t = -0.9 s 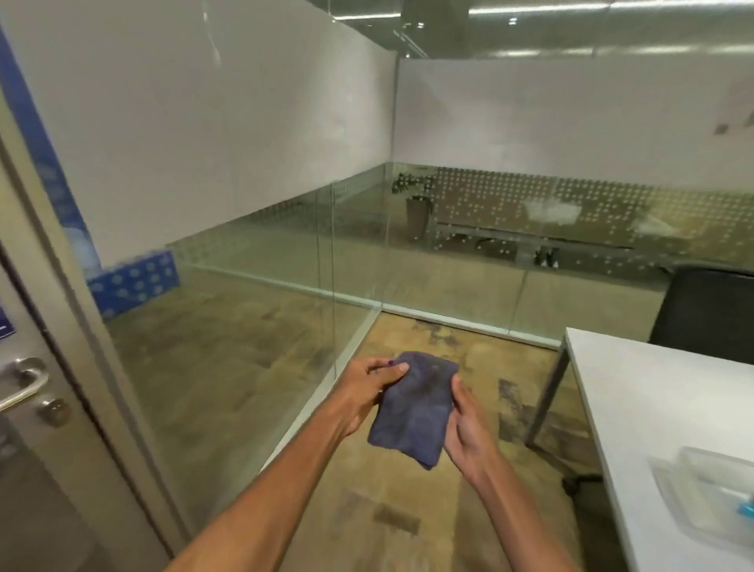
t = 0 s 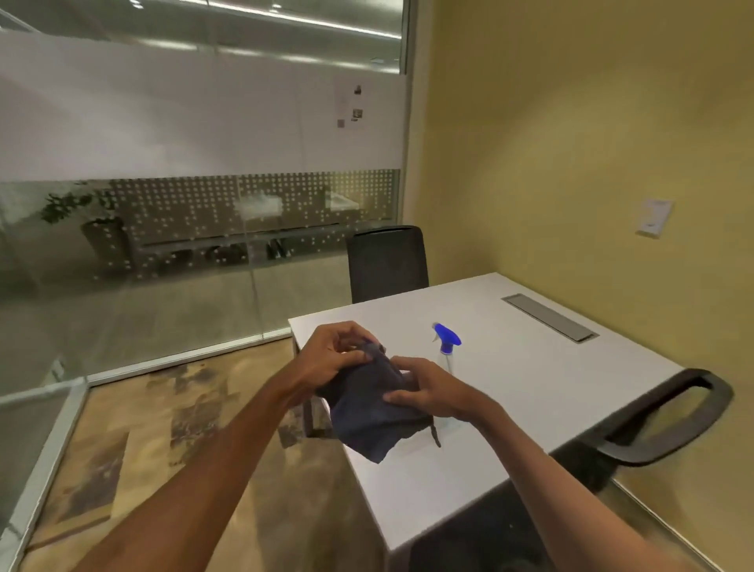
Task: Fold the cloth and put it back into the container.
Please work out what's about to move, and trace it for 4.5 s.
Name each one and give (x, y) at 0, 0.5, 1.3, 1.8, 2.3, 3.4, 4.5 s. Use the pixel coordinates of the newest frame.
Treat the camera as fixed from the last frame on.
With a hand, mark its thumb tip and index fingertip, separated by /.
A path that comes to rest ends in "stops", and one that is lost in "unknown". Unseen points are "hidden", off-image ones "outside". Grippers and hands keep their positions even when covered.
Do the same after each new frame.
dark blue-grey cloth: (372, 405) (419, 366) (405, 357) (398, 356) (405, 365) (406, 408) (408, 408)
left hand: (373, 356)/(378, 344) (386, 334)/(410, 360) (386, 355)/(385, 341) (384, 343)/(372, 345) (397, 352)/(385, 342) (394, 396)/(395, 387) (404, 405)/(392, 390)
right hand: (383, 388)/(380, 374) (430, 336)/(425, 328) (422, 352)/(416, 339) (416, 342)/(416, 345) (414, 363)/(418, 366) (412, 411)/(412, 403) (414, 403)/(403, 382)

